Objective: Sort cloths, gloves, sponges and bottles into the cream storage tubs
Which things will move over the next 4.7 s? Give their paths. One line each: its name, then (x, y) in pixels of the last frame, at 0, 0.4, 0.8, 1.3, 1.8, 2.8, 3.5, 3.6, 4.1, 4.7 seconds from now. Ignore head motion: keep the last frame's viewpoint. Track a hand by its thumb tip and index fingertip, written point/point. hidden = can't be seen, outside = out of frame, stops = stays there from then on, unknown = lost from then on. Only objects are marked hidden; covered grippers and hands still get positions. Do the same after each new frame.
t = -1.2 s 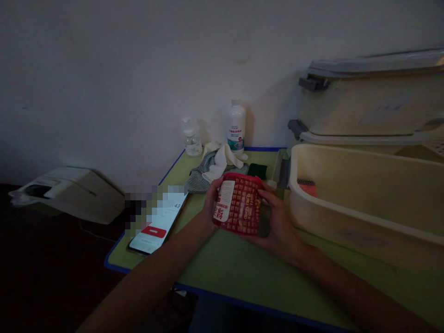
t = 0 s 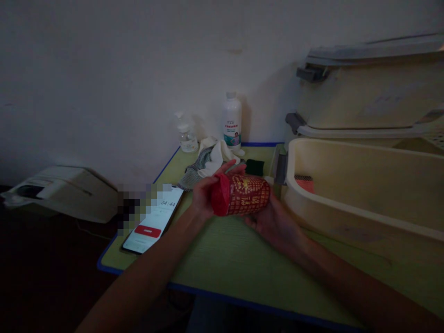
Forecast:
red canister with gold lettering: (241, 194) (244, 198) (245, 206) (220, 182) (302, 128) (389, 199) (355, 210) (356, 212) (360, 210) (366, 212)
left hand: (219, 176)/(235, 159) (229, 174)/(247, 166) (242, 194)/(253, 180) (224, 163)/(227, 156) (337, 81)/(317, 61) (427, 193)/(419, 187) (383, 202)/(358, 198) (385, 203)/(359, 199) (402, 205)/(350, 184) (407, 196)/(381, 203)
right hand: (262, 184)/(245, 186) (270, 181)/(249, 180) (268, 181)/(246, 182) (257, 190)/(248, 194) (254, 205)/(253, 204) (242, 208)/(246, 207) stops

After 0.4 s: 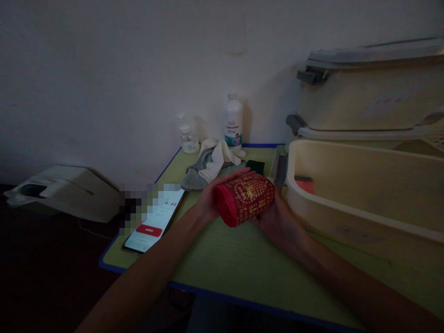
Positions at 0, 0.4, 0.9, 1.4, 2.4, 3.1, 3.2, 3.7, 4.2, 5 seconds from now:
red canister with gold lettering: (245, 198) (245, 206) (222, 181) (308, 128) (397, 200) (360, 211) (361, 212) (366, 211) (373, 213) (379, 204)
left hand: (230, 175)/(248, 166) (243, 194)/(253, 181) (225, 164)/(228, 156) (336, 85)/(317, 65) (427, 194)/(419, 189) (383, 203)/(358, 199) (385, 205)/(359, 201) (402, 207)/(351, 185) (407, 197)/(382, 205) (383, 226)/(377, 186)
right hand: (270, 181)/(249, 180) (269, 182)/(247, 183) (258, 190)/(249, 194) (254, 206)/(253, 205) (243, 208)/(247, 207) stops

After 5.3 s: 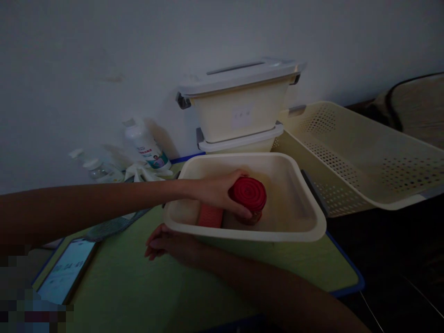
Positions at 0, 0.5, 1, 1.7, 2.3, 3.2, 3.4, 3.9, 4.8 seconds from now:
left hand: (251, 217)/(255, 182) (249, 208)/(255, 188) (155, 162)/(160, 148) (163, 199)/(165, 198) (165, 199)/(166, 197) (169, 198)/(167, 194) (185, 210)/(184, 201) (161, 196)/(166, 199) (158, 197)/(160, 198)
right hand: (147, 244)/(150, 243) (146, 243)/(151, 241) (142, 246)/(151, 242) (143, 241)/(148, 240) (138, 243)/(145, 241) (132, 259)/(140, 255) (127, 267)/(137, 265) (120, 274)/(135, 270) (139, 285)/(132, 293)

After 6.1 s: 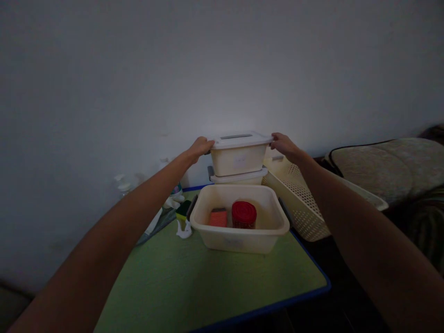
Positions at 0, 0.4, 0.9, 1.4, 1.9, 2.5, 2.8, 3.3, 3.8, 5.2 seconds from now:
white tub lid with grey handle: (240, 138) (239, 128) (243, 134) (235, 194) (236, 205) stops
right hand: (271, 146)/(268, 143) (272, 138)/(271, 122) (288, 145)/(291, 131) (275, 205)/(268, 197) (274, 217)/(269, 211) (262, 193)/(261, 184) (252, 196)/(251, 186) (261, 190)/(257, 183) (269, 194)/(262, 181) (266, 193)/(250, 179)

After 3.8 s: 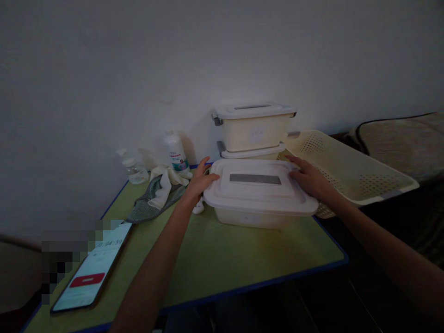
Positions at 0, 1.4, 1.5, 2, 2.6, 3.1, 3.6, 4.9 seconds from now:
white tub lid with grey handle: (257, 183) (255, 181) (255, 181) (255, 181) (254, 184) (253, 185) (256, 179) (260, 199)
lidded cream storage tub with paper label: (255, 129) (255, 129) (255, 129) (255, 129) (255, 129) (255, 129) (255, 129) (259, 120)
left hand: (217, 175)/(209, 157) (217, 176)/(203, 143) (217, 176)/(204, 142) (218, 176)/(205, 151) (217, 176)/(214, 153) (216, 172)/(220, 158) (216, 168)/(211, 154) (223, 102)/(218, 107)
right hand: (290, 171)/(281, 157) (289, 170)/(269, 154) (289, 170)/(270, 154) (290, 170)/(272, 154) (287, 166)/(284, 150) (283, 169)/(282, 163) (284, 158)/(286, 157) unknown

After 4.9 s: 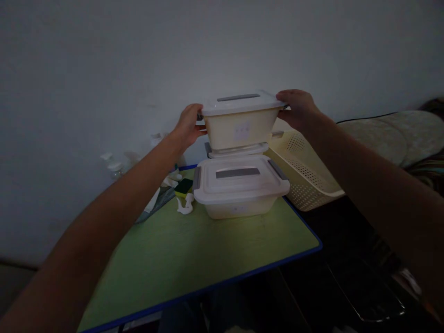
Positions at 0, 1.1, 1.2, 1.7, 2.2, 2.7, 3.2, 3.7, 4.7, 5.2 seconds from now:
white tub lid with grey handle: (239, 177) (239, 177) (239, 177) (241, 192) (251, 166) (248, 100) (241, 118) (241, 117) (239, 116) (237, 115)
cream storage tub with grey latches: (241, 203) (241, 203) (241, 203) (241, 206) (250, 186) (247, 123) (240, 134) (240, 133) (236, 138) (236, 138)
lidded cream storage tub with paper label: (241, 122) (242, 158) (243, 158) (243, 156) (255, 110) (251, 39) (241, 83) (242, 83) (267, 59) (240, 196)
left hand: (206, 106)/(201, 111) (181, 135)/(191, 141) (180, 136)/(192, 143) (213, 189)/(209, 173) (212, 155)/(210, 145) (218, 90)/(216, 90) (220, 112)/(216, 109) (222, 112)/(215, 102) (217, 111)/(194, 85) (205, 215)/(194, 196)

